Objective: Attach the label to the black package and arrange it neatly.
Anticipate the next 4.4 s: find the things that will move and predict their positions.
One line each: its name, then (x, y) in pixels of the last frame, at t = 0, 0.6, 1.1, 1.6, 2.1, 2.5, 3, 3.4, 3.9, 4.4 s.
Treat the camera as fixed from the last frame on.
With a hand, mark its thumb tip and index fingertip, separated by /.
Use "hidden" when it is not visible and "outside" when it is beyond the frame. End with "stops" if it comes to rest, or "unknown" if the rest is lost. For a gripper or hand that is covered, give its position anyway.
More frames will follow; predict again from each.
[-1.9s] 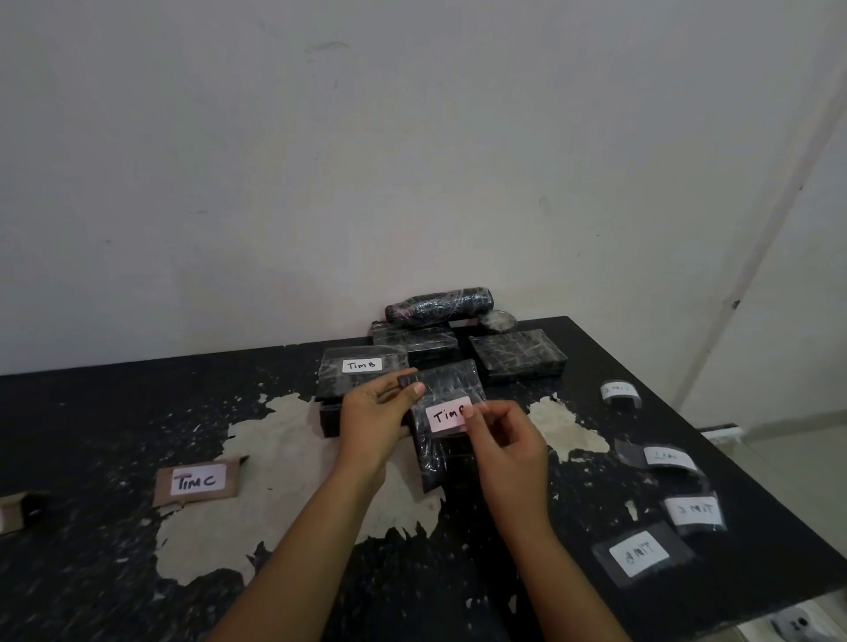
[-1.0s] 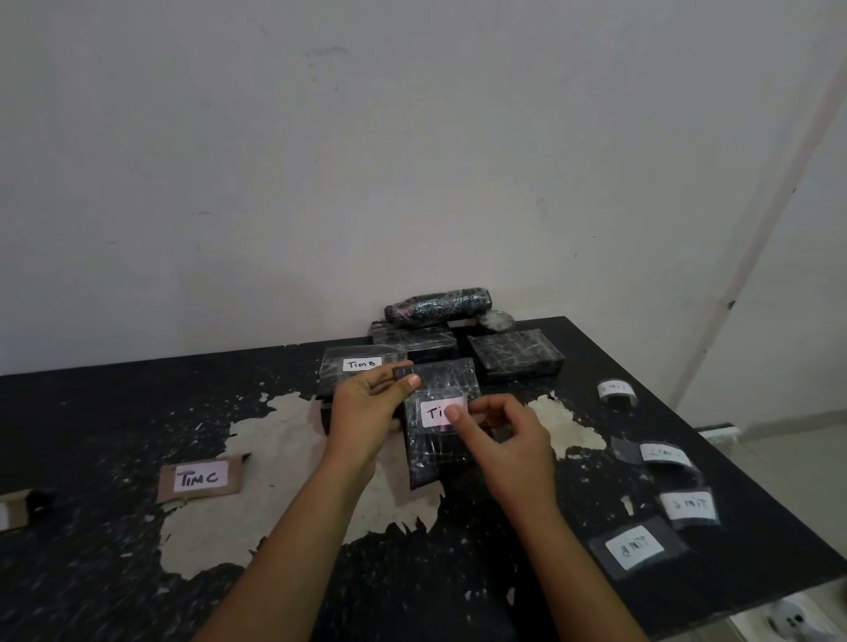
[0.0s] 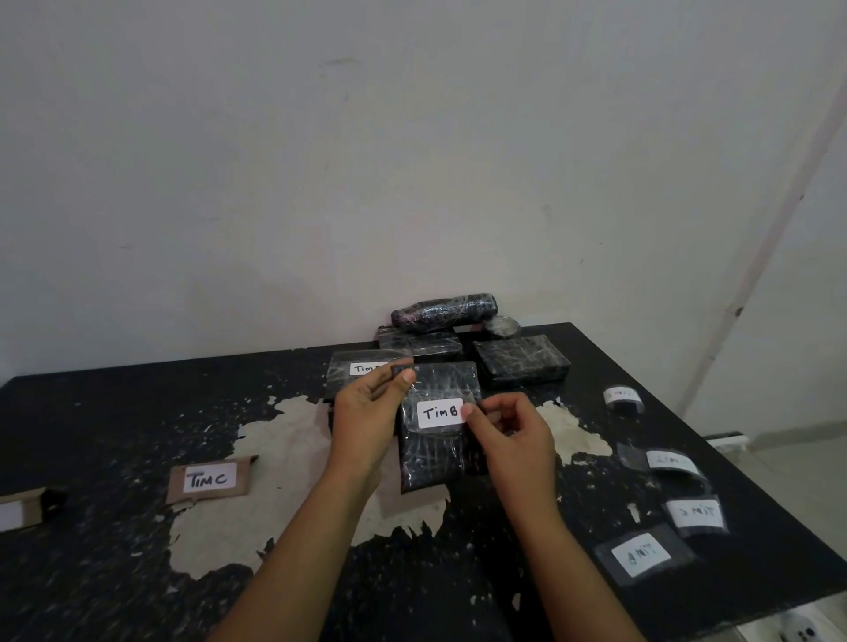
flat black package labeled Tim B: (439, 425) (437, 422) (425, 435) (397, 452) (399, 442) (405, 443) (398, 450) (394, 472) (411, 478) (402, 473)
left hand: (410, 376)/(410, 364) (408, 366)/(406, 359) (401, 444)/(401, 404) (378, 464)/(374, 419) (372, 441)/(355, 398) (359, 423)/(350, 402) (368, 424)/(356, 397) (368, 441)/(354, 418) (430, 441)/(432, 434) (570, 416)/(574, 414)
right hand: (470, 404)/(482, 409) (474, 391)/(470, 396) (468, 404)/(455, 417) (420, 439)/(424, 429) (427, 434)/(427, 415) (434, 438)/(435, 421) (424, 436)/(424, 426) (418, 451)/(429, 438) (469, 445)/(471, 430) (591, 418)/(597, 402)

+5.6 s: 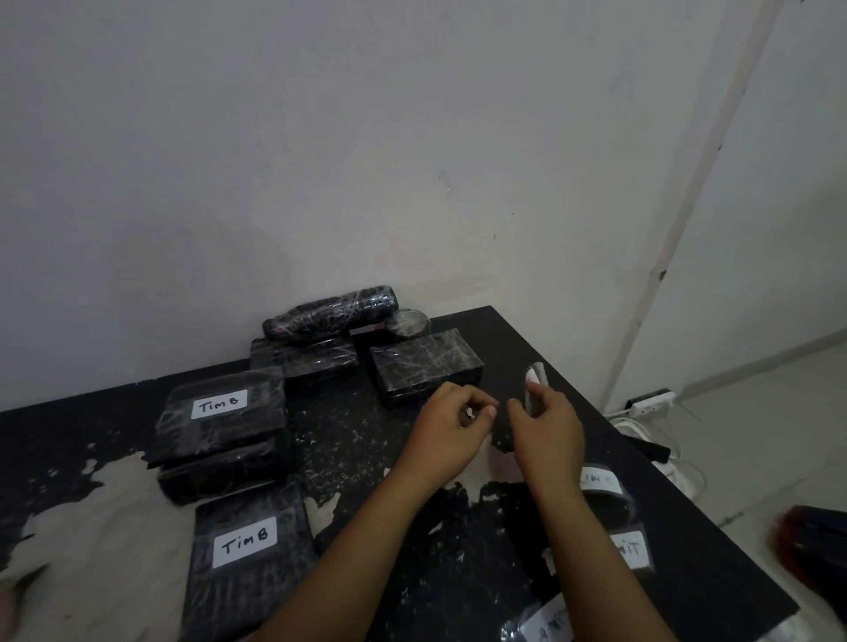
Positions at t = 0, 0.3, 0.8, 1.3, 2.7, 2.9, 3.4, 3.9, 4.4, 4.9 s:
black wrapped box package: (425, 365) (425, 365) (425, 365) (425, 365) (425, 365) (425, 365) (425, 365) (441, 371) (442, 385) (435, 386)
white Tim C label: (536, 379) (488, 366) (416, 419) hidden (347, 437) (402, 423) (439, 403) (455, 395) (462, 404) (456, 404)
left hand: (490, 407)/(496, 406) (466, 386)/(476, 398) (377, 378)/(395, 404) (340, 407)/(353, 439) (299, 414)/(292, 446) (301, 410)/(290, 433) (391, 372)/(370, 410) (409, 369)/(385, 377) (416, 380)/(400, 365) (435, 409)/(398, 365)
right hand: (517, 399)/(533, 379) (484, 393)/(490, 375) (414, 431)/(399, 402) (356, 483)/(328, 448) (382, 434)/(373, 432) (421, 424)/(414, 419) (444, 398)/(454, 394) (449, 396)/(466, 388) (462, 404)/(475, 398) (461, 404)/(472, 396)

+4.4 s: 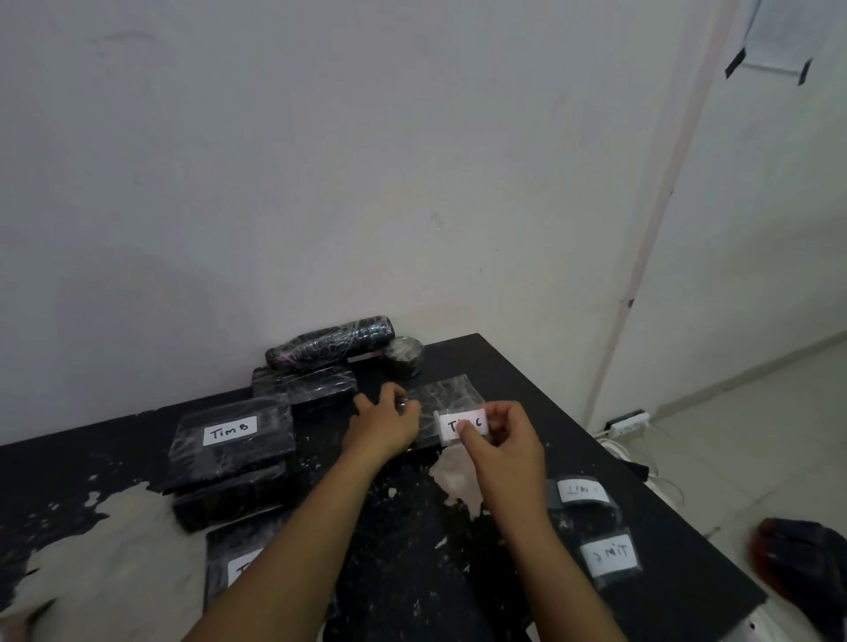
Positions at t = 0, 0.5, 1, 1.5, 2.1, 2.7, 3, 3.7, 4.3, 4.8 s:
black wrapped box package: (439, 408) (435, 408) (404, 417) (364, 437) (353, 444) (334, 454) (339, 449) (338, 445) (334, 452) (327, 455)
white Tim C label: (463, 424) (458, 423) (425, 426) (379, 442) (365, 450) (352, 450) (352, 450) (350, 449) (343, 453) (336, 457)
left hand: (416, 403)/(399, 390) (436, 430)/(400, 389) (368, 387)/(351, 378) (352, 440)/(302, 394) (299, 445)/(285, 394) (300, 424)/(278, 401) (353, 458)/(275, 397) (288, 449)/(271, 400) (288, 427)/(267, 383) (281, 430)/(262, 390)
right hand: (463, 423)/(476, 417) (463, 423)/(473, 415) (427, 427)/(441, 414) (387, 440)/(399, 431) (379, 444)/(380, 447) (370, 442)/(370, 444) (372, 442)/(371, 447) (365, 444)/(368, 446) (358, 445)/(363, 454) (362, 439)/(360, 441)

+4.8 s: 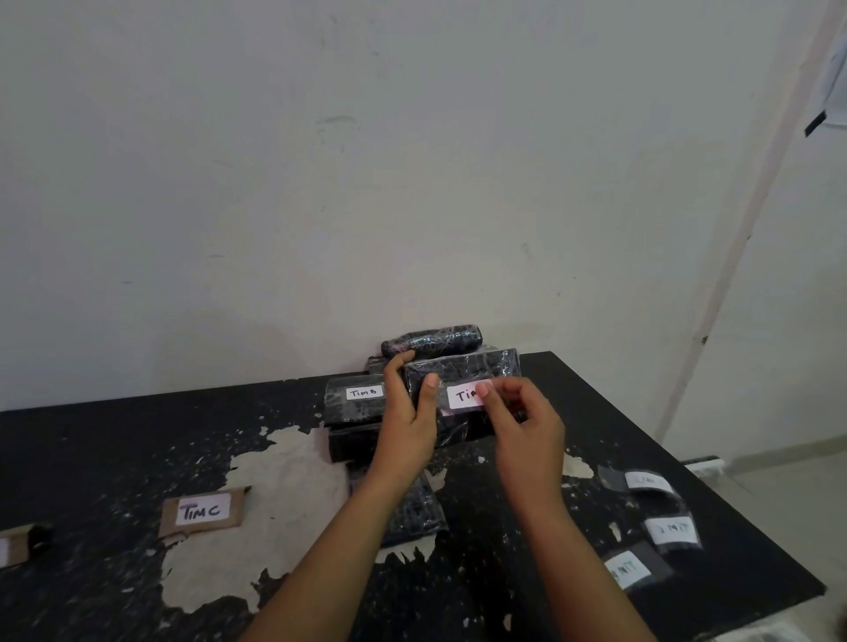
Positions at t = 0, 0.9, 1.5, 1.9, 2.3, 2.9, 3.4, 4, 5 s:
black wrapped box package: (463, 393) (467, 391) (474, 391) (469, 398) (456, 399) (419, 435) (435, 420) (384, 382) (463, 404)
white Tim C label: (470, 394) (472, 390) (478, 391) (471, 397) (454, 397) (421, 432) (439, 413) (382, 377) (464, 395)
left hand: (433, 374)/(418, 349) (434, 372)/(421, 350) (439, 370)/(425, 348) (430, 372)/(419, 347) (439, 380)/(398, 344) (383, 406)/(358, 381) (374, 411)/(385, 416) (355, 390)/(329, 374) (384, 421)/(367, 391)
right hand: (489, 384)/(487, 386) (491, 380)/(499, 375) (478, 380)/(536, 359) (499, 372)/(532, 366) (481, 386)/(518, 363) (460, 414)/(476, 402) (477, 406)/(488, 405) (406, 395)/(435, 362) (508, 411)/(513, 405)

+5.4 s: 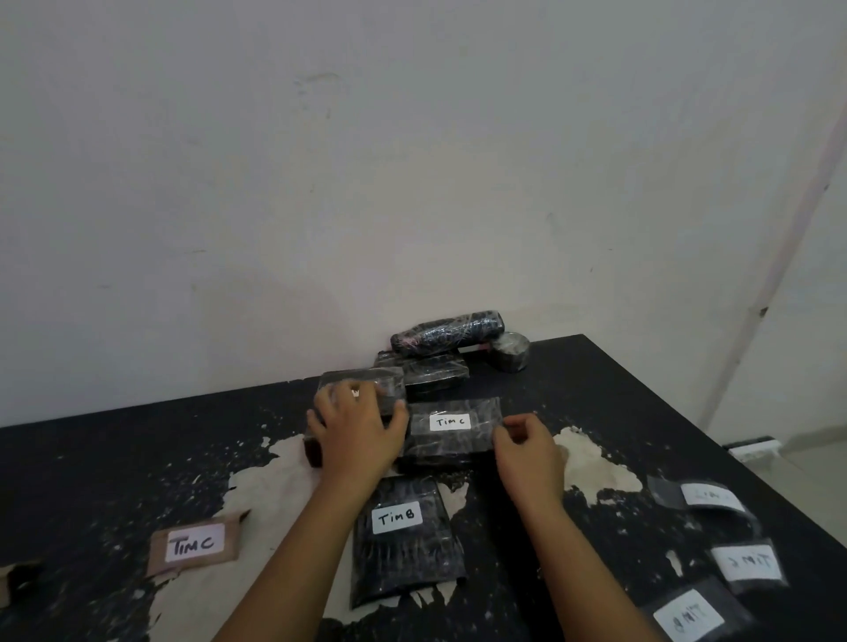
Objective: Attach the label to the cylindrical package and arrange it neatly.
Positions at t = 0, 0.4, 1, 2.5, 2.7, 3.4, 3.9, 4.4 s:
black wrapped box package: (453, 432) (472, 435) stops
cylindrical black wrapped package: (447, 332) (448, 329) (451, 325) (528, 457) (557, 451) (533, 413) (483, 432) (392, 472)
white Tim C label with clear tape: (712, 496) (712, 496) (712, 496) (712, 496) (712, 496) (656, 445) (609, 402) (484, 455)
left hand: (400, 402)/(384, 398) (450, 356)/(438, 349) (441, 347)/(422, 322) (506, 451)/(484, 456) (533, 448)/(511, 453) (503, 415)/(491, 423) (462, 436)/(447, 436) (393, 488)/(375, 466)
right hand: (499, 424)/(501, 425) (485, 383)/(488, 378) (495, 354)/(499, 349) (656, 467)/(643, 452) (685, 491)/(693, 445) (688, 470)/(687, 462) (618, 412)/(607, 398) (485, 443)/(494, 409)

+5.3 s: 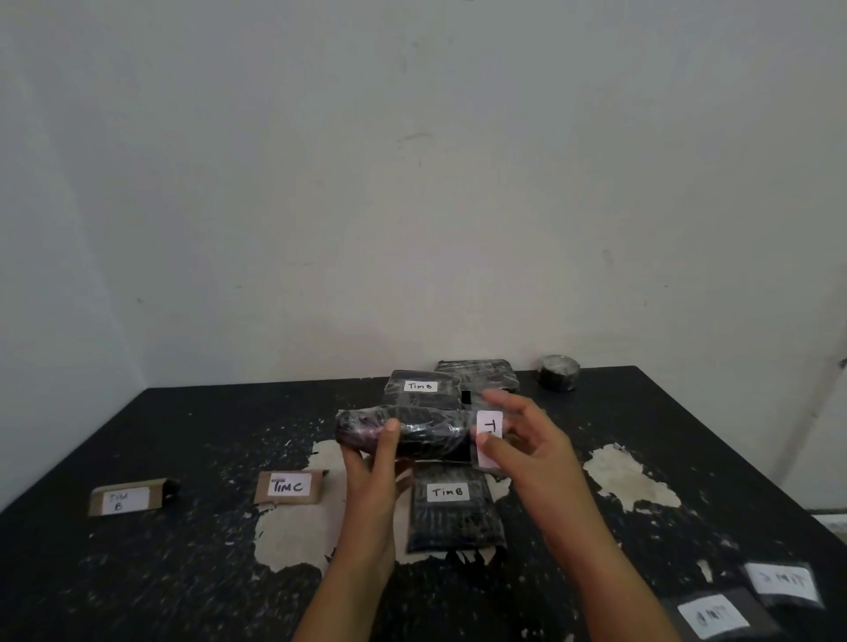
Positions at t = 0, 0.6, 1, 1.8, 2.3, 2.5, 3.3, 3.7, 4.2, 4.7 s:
cylindrical black wrapped package: (410, 433) (404, 469) (417, 463) (436, 468) (432, 465) (426, 464) (406, 455) stops
white Tim C label with clear tape: (488, 437) (436, 457) (432, 460) (446, 455) (447, 453) (444, 452) (411, 437) (396, 439) stops
left hand: (396, 422)/(368, 408) (373, 400)/(414, 424) (401, 424)/(424, 418) (427, 448)/(409, 416) (403, 420)/(407, 404) (411, 428)/(400, 401) (373, 421)/(383, 404) (374, 420)/(419, 428) (366, 421)/(421, 426) (369, 420)/(429, 433)
right hand: (483, 433)/(484, 392) (442, 432)/(419, 419) (432, 449)/(430, 423) (436, 455)/(435, 448) (437, 452)/(434, 440) (438, 455)/(431, 427) (446, 424)/(443, 414) (436, 424)/(437, 405) (440, 421)/(453, 394) (444, 416)/(443, 407)

